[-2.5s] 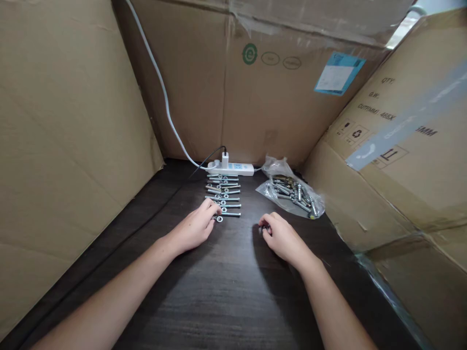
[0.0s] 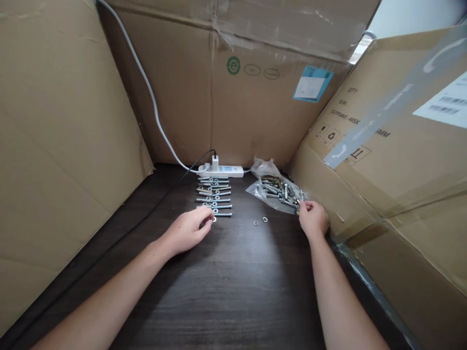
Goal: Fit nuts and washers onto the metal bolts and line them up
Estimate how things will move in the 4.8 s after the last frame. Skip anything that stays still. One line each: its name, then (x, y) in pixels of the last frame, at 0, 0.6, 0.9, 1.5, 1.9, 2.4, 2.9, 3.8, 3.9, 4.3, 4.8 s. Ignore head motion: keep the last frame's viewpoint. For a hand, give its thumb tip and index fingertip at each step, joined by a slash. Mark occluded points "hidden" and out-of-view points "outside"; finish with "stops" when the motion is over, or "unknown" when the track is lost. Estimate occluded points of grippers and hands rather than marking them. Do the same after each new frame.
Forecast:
silver metal bolt: (301, 204) (225, 220) (225, 221) (224, 224) (221, 229) (224, 225) (224, 222) stops
left hand: (210, 220)/(212, 225) (216, 222)/(219, 218) (218, 223)/(223, 219) (222, 228)/(226, 231) (221, 223)/(215, 236) (219, 223)/(221, 228) (218, 223)/(224, 223) (209, 223)/(221, 218) (210, 224)/(222, 221) (210, 226)/(226, 217) (209, 226)/(224, 220)
right hand: (303, 202)/(303, 205) (227, 227)/(224, 224) (225, 225)/(222, 221) (223, 229)/(221, 231) (220, 232)/(220, 233) (223, 231)/(221, 229) (224, 228)/(222, 224) stops

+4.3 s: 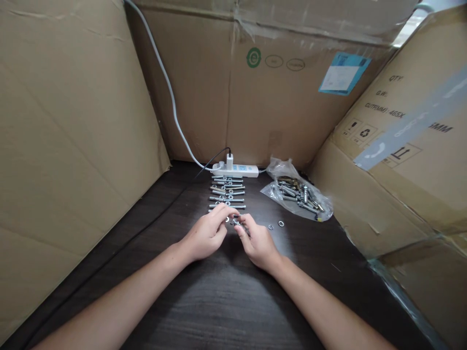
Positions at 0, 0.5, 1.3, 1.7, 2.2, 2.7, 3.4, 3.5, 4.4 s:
silver metal bolt: (239, 223) (239, 222) (239, 225) (239, 229) (240, 228) (241, 233) (244, 226) (239, 223) (231, 223)
metal bolt sleeve: hidden hidden hidden hidden hidden hidden (226, 224) (220, 222) (215, 220)
left hand: (222, 225)/(239, 217) (221, 225)/(237, 220) (229, 213)/(226, 225) (231, 218)/(230, 230) (233, 220)/(234, 227) (240, 224)/(236, 233) (223, 222)/(218, 227) (218, 223)/(214, 226) (214, 221)/(214, 219)
right hand: (237, 228)/(235, 224) (237, 228)/(235, 224) (235, 229)/(234, 226) (233, 231)/(228, 222) (232, 232)/(231, 223) (232, 236)/(234, 225) (247, 231)/(239, 223) (245, 230)/(236, 223) (243, 225)/(237, 225)

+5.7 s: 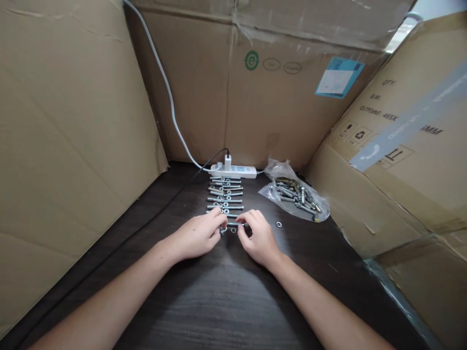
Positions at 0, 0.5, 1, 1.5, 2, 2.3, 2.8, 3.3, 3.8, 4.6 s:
silver metal bolt: hidden hidden hidden (311, 206) (306, 208) (274, 209) (243, 230) (239, 232) (244, 231) (247, 230)
left hand: (219, 230)/(225, 232) (216, 229)/(213, 230) (214, 228)/(211, 232) (221, 221)/(217, 226) (223, 224)/(223, 230) (230, 228)/(235, 222) (235, 234)/(242, 229) (232, 224)/(230, 233) (222, 235)/(242, 218) (233, 235)/(241, 227)
right hand: (242, 226)/(237, 225) (256, 223)/(251, 222) (283, 222)/(280, 221) (310, 208)/(308, 201) (305, 211)/(302, 208) (276, 214)/(271, 209) (243, 236)/(235, 227) (238, 239)/(234, 234) (242, 235)/(240, 230) (244, 236)/(241, 231)

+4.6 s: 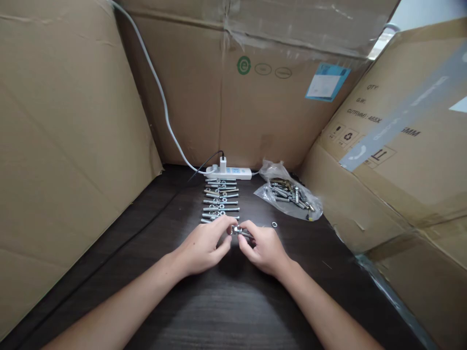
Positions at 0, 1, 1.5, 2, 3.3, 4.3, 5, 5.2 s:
silver metal bolt: (243, 232) (241, 237) (239, 236) (240, 237) (240, 237) (255, 194) (252, 181) (252, 180)
left hand: (229, 238)/(237, 229) (237, 230)/(230, 242) (230, 226)/(227, 242) (233, 227)/(229, 243) (238, 233)/(231, 241) (227, 223)/(226, 230) (242, 179)/(240, 180) (242, 179)/(241, 178)
right hand: (241, 238)/(237, 233) (238, 242)/(234, 238) (236, 241)/(230, 230) (235, 240)/(230, 230) (237, 242)/(233, 232) (260, 198)/(254, 195) (259, 183)/(255, 181) (258, 182)/(254, 181)

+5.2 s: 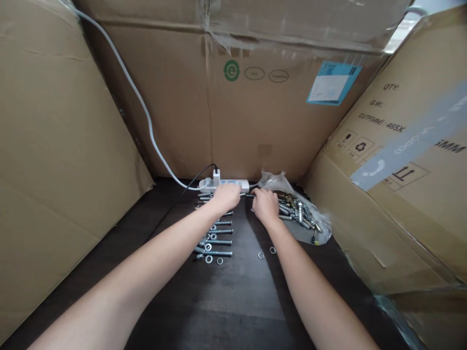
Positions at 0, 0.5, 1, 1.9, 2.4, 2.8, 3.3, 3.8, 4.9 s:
silver metal bolt: hidden hidden hidden hidden (299, 217) (301, 230) (237, 260) (235, 267) (238, 267)
left hand: (238, 194)/(238, 192) (248, 197)/(248, 196) (247, 205)/(256, 198) (223, 233)/(232, 229) (212, 255)/(220, 254) (213, 258)/(222, 255) (219, 260)/(229, 251) (225, 267)/(231, 267) (215, 276)/(232, 269)
right hand: (257, 197)/(252, 195) (255, 193)/(251, 192) (260, 192)/(253, 187) (281, 211)/(272, 206) (297, 226)/(301, 229) (292, 230)/(294, 229) (240, 265)/(238, 260) (232, 273)/(228, 266) (235, 272)/(231, 268)

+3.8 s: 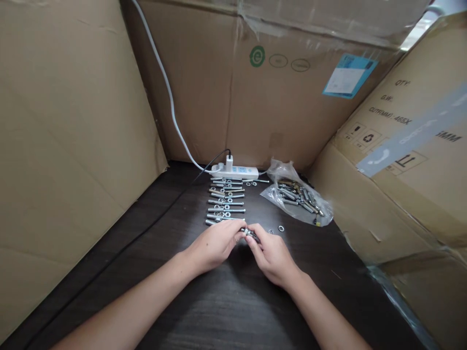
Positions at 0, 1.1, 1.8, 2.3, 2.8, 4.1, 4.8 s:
silver metal bolt: (252, 235) (254, 235) (251, 239) (250, 242) (251, 243) (263, 234) (256, 238)
left hand: (244, 234)/(248, 235) (234, 241)/(249, 236) (245, 232)/(242, 244) (243, 228)/(239, 240) (246, 227)/(239, 248) (243, 231)/(239, 245) (243, 234)/(242, 245)
right hand: (248, 239)/(244, 235) (251, 239)/(247, 237) (248, 243)/(244, 243) (247, 246)/(245, 245) (247, 249)/(239, 238) (255, 237)/(251, 228) (250, 241)/(247, 239)

